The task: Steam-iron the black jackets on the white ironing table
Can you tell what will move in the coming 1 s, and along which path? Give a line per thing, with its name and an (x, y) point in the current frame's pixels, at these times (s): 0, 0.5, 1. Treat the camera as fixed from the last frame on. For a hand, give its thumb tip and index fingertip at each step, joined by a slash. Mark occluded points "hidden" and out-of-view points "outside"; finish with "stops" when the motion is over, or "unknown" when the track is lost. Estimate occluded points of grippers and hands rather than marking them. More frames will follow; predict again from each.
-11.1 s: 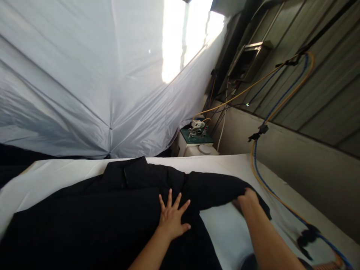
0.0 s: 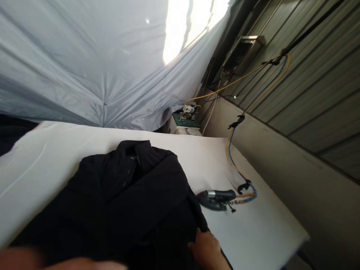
black padded jacket: (127, 210) (119, 214) (122, 204)
right hand: (193, 242)/(197, 229) (140, 214)/(131, 210) (198, 150)/(201, 150)

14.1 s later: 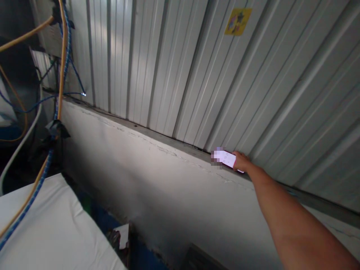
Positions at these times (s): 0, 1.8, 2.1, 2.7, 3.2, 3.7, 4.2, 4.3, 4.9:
smartphone in red case: (228, 159) hidden hidden hidden hidden hidden (211, 233) stops

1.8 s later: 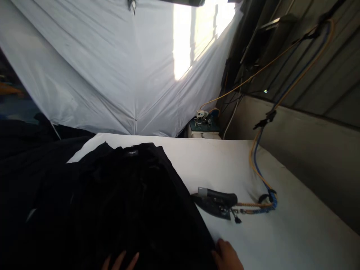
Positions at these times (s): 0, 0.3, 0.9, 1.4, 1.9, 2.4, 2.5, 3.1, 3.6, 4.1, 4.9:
black padded jacket: (121, 214) (123, 201) (137, 184) (146, 183) (142, 184) (146, 186) (147, 186) (148, 186) (140, 189) stops
dark gray steam iron: (215, 202) (215, 202) (215, 202) (215, 202) (215, 202) (215, 202) (215, 202) (215, 202) (210, 199) (241, 252) (219, 236)

